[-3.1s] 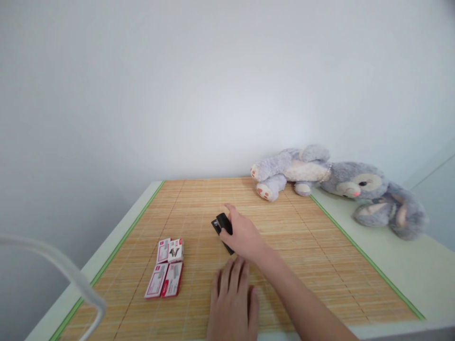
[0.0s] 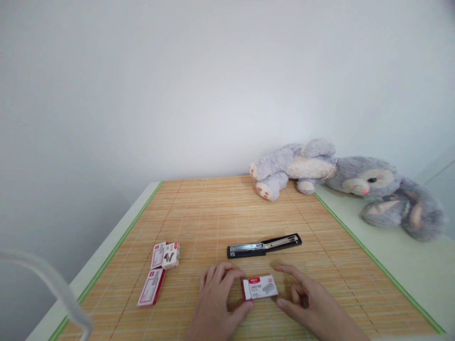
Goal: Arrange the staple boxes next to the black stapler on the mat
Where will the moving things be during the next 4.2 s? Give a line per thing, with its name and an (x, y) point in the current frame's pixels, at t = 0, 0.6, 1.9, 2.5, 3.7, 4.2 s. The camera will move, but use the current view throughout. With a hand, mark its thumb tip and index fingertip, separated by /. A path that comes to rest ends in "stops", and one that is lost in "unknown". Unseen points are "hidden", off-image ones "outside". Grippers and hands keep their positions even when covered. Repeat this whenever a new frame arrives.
black stapler: (262, 247) (262, 247) (262, 247) (262, 247) (263, 263) (263, 263)
left hand: (245, 304)/(248, 280) (240, 303)/(241, 282) (240, 305)/(245, 283) (235, 272)/(233, 267) (242, 275)/(242, 260) (241, 275)/(241, 259)
right hand: (277, 298)/(272, 272) (265, 291)/(259, 288) (284, 301)/(275, 282) (257, 297)/(253, 295) (257, 266)/(252, 258) (261, 274)/(256, 271)

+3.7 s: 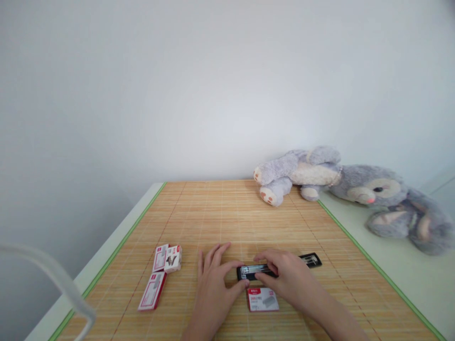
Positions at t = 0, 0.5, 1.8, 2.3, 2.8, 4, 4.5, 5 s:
black stapler: (267, 270) (267, 271) (254, 270) (277, 258) (277, 258) (260, 273) stops
red and white staple box: (263, 299) (263, 299) (263, 299) (263, 299) (240, 282) (248, 285) stops
left hand: (245, 282)/(245, 266) (244, 281)/(244, 265) (245, 280)/(244, 267) (261, 323)/(266, 285) (247, 289)/(243, 270) (254, 309)/(254, 272) (256, 322)/(244, 255) (163, 254)/(158, 250)
right hand: (261, 273)/(256, 264) (265, 281)/(260, 278) (253, 278)/(247, 268) (277, 262)/(277, 261) (276, 263)/(275, 260) (265, 302)/(261, 278) (268, 306)/(262, 270) (272, 310)/(267, 264)

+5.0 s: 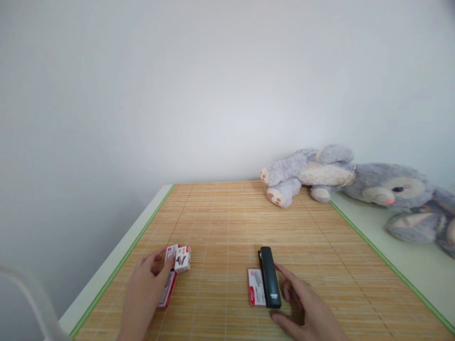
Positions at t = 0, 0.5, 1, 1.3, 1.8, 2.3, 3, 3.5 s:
staple box with pink-bordered label: (171, 256) (200, 256) (255, 285) (257, 285) (257, 286) (257, 286) hidden hidden
staple box with pink-bordered label: (166, 291) (166, 291) (166, 291) (166, 291) (166, 291) (180, 287) (257, 285) (257, 286)
left hand: (173, 254)/(168, 251) (207, 252)/(196, 242) (254, 278)/(247, 267) (258, 278)/(252, 268) (215, 283)/(204, 269) (189, 284)/(173, 277) (259, 280)/(248, 268) (241, 272)/(233, 264)
right hand: (283, 315)/(277, 267) (281, 314)/(275, 267) (281, 314)/(274, 270) (279, 310)/(270, 277) (278, 311)/(271, 267) (278, 311)/(271, 268) stops

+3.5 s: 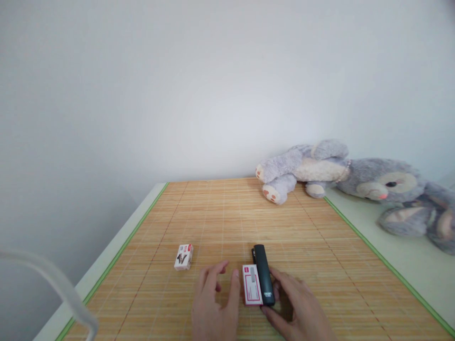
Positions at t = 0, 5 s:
left hand: (235, 271)/(227, 263) outside
right hand: (272, 307)/(264, 268) (261, 306)/(266, 267)

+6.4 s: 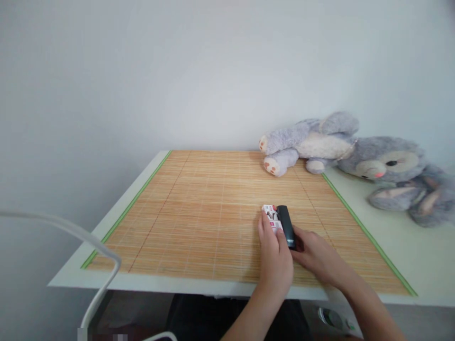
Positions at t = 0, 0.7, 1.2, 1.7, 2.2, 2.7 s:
black stapler: (287, 226) (329, 225) stops
staple box with pink-bordered label: (277, 230) (320, 231) stops
small white box with stapler picture: (270, 213) (309, 211) stops
left hand: (279, 230)/(265, 213) (308, 231)/(302, 208) (309, 237)/(306, 211) (308, 237)/(306, 214) (308, 237)/(306, 216) (250, 239)/(248, 219)
right hand: (287, 248)/(286, 242) (327, 249)/(317, 233) (323, 245)/(321, 234) (323, 247)/(317, 235) (322, 247)/(314, 230) (327, 250)/(330, 224)

